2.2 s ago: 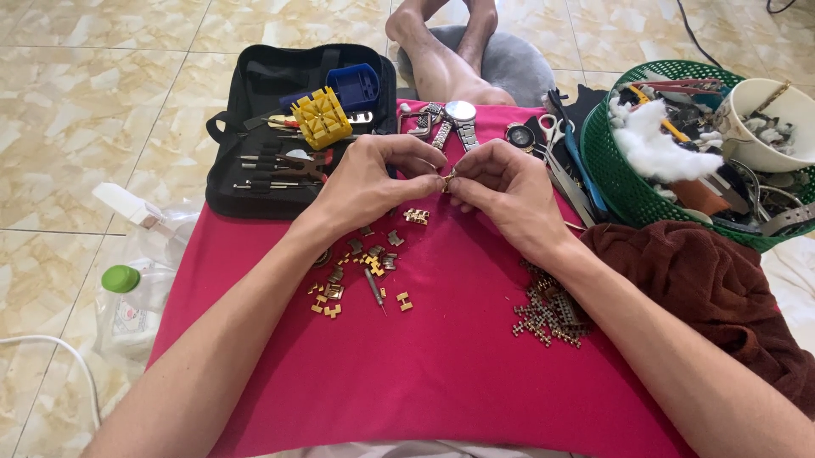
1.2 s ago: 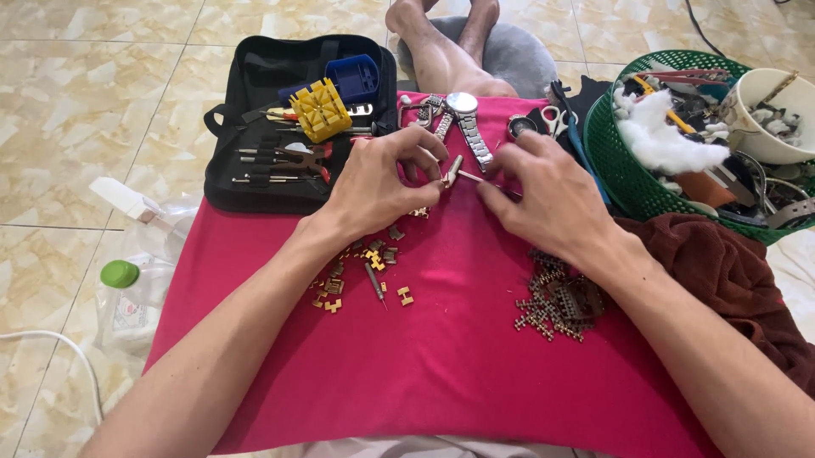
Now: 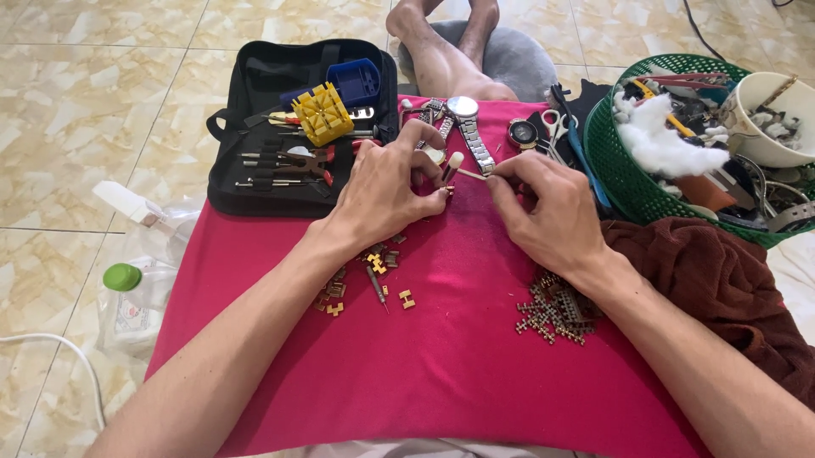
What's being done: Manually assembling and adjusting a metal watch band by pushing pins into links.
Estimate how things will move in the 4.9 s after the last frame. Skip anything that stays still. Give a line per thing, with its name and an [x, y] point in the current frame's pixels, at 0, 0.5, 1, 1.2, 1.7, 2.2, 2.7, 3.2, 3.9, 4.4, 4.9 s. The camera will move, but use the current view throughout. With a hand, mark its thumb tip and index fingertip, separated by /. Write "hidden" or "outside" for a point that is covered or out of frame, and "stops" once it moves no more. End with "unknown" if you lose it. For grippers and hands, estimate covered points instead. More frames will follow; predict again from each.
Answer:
left hand: [446, 194]/[446, 146] [447, 194]/[449, 150] [449, 196]/[450, 151] [448, 198]/[452, 150] [450, 197]/[451, 153] [452, 196]/[454, 156] [457, 199]/[446, 175] [455, 205]/[449, 187] [448, 189]/[436, 174] [447, 193]/[436, 174] [446, 190]/[436, 163]
right hand: [493, 176]/[491, 176] [501, 168]/[498, 169] [493, 175]/[492, 175] [492, 177]/[490, 181] [490, 175]/[490, 177] [498, 167]/[491, 164] [477, 197]/[466, 189] [466, 202]/[461, 196] [495, 174]/[483, 170] stops

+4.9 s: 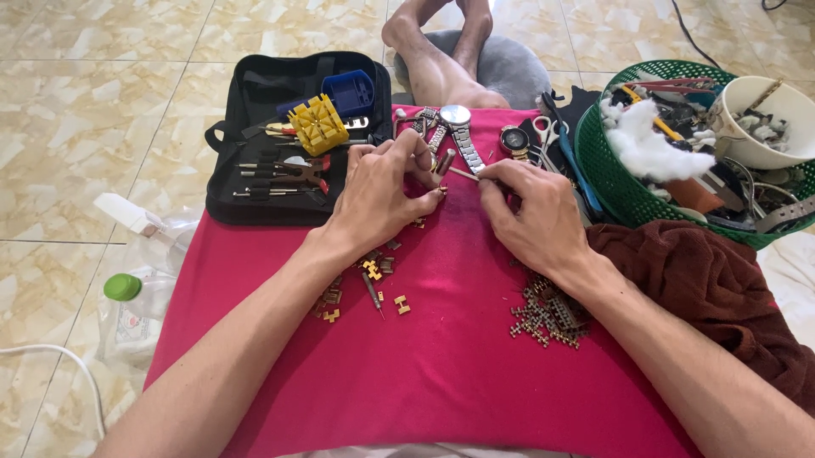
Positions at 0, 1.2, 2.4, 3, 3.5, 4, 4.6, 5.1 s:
small watchmaker's hammer with white tip: [463, 174] [462, 175] [464, 174] [467, 168] [459, 181] [474, 158] [462, 174] [467, 168]
right hand: [483, 179]/[475, 178] [483, 180]/[473, 179] [485, 180]/[475, 181] [487, 174]/[474, 175] [483, 185]/[472, 187] [498, 165]/[484, 165] [486, 180]/[474, 180] [491, 176]/[478, 178]

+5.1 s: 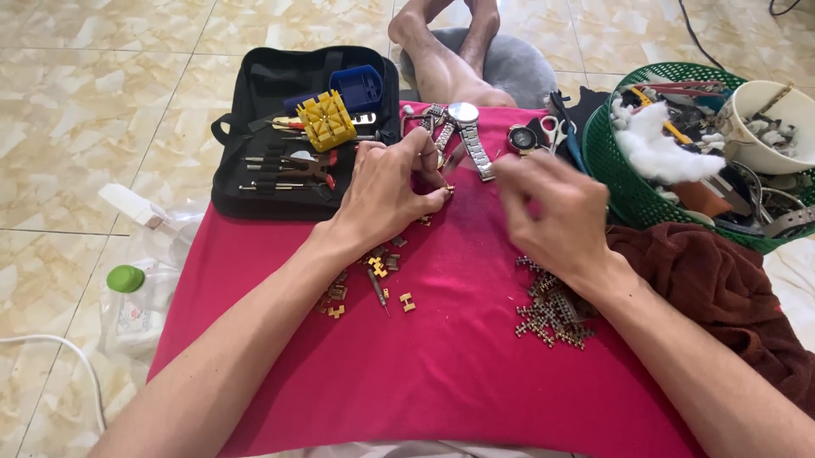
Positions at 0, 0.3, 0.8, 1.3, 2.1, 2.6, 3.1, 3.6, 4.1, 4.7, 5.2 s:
small watchmaker's hammer with white tip: [475, 167] [479, 160] [474, 170] [474, 167] [471, 175] [474, 168] [481, 160] [480, 159] [473, 170] [469, 182] [481, 162]
left hand: [445, 195]/[433, 172] [445, 195]/[433, 171] [445, 195]/[433, 171] [444, 194]/[434, 171] [445, 195]/[433, 169] [444, 193]/[434, 172] [445, 194]/[435, 171] [445, 193]/[435, 171] [445, 193]/[435, 169] [446, 198]/[439, 181] [451, 194]/[445, 188]

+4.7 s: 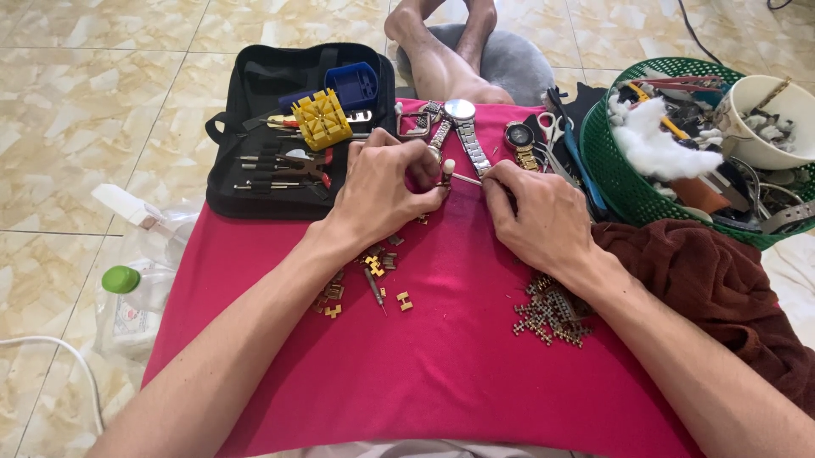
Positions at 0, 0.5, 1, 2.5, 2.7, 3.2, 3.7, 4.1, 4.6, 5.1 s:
small watchmaker's hammer with white tip: [466, 179] [478, 158] [459, 167] [470, 168] [471, 169] [477, 158] [471, 170] [480, 152] [475, 162] [471, 168]
left hand: [443, 195]/[436, 178] [447, 191]/[442, 185] [452, 190]/[453, 183] [443, 192]/[445, 185] stops
right hand: [491, 179]/[488, 183] [507, 168]/[496, 166] [468, 197]/[462, 187] [489, 183]/[491, 161] [490, 179]/[482, 171] [496, 168]/[484, 163] [494, 174]/[482, 176] [502, 160]/[486, 159] [492, 171]/[480, 170] [489, 174]/[481, 171]

